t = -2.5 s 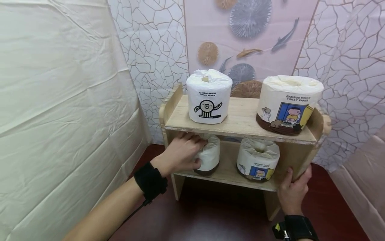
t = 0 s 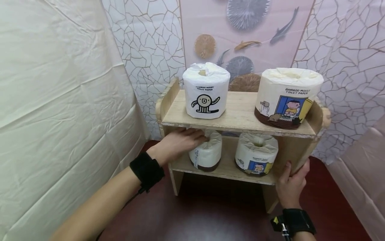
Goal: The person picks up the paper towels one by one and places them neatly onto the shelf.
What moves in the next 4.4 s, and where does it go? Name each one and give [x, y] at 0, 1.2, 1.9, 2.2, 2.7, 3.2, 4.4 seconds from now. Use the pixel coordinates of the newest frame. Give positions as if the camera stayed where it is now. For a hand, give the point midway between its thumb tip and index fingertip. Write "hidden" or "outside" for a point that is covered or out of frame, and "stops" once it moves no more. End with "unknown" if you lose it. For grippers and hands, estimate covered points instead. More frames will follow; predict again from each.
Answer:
left hand: [202, 137] [202, 139] [202, 139] [202, 139] [202, 139] [204, 138] [208, 143]

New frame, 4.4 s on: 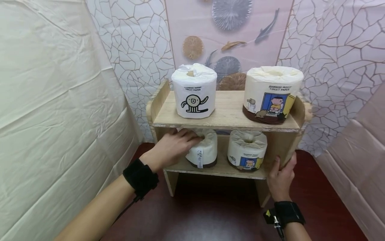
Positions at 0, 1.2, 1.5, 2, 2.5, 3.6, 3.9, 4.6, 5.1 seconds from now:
left hand: [200, 142] [198, 144] [197, 144] [198, 145] [201, 146] [191, 137] [188, 133] [192, 132] [193, 134]

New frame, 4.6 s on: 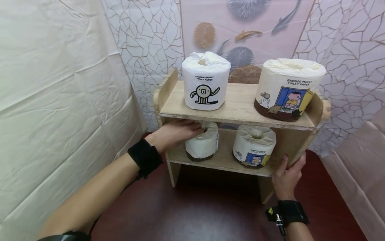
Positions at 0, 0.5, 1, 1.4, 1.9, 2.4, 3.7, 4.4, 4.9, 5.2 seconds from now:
left hand: [198, 125] [200, 127] [202, 130] [202, 131] [201, 133] [201, 134] [206, 136] [204, 133] stops

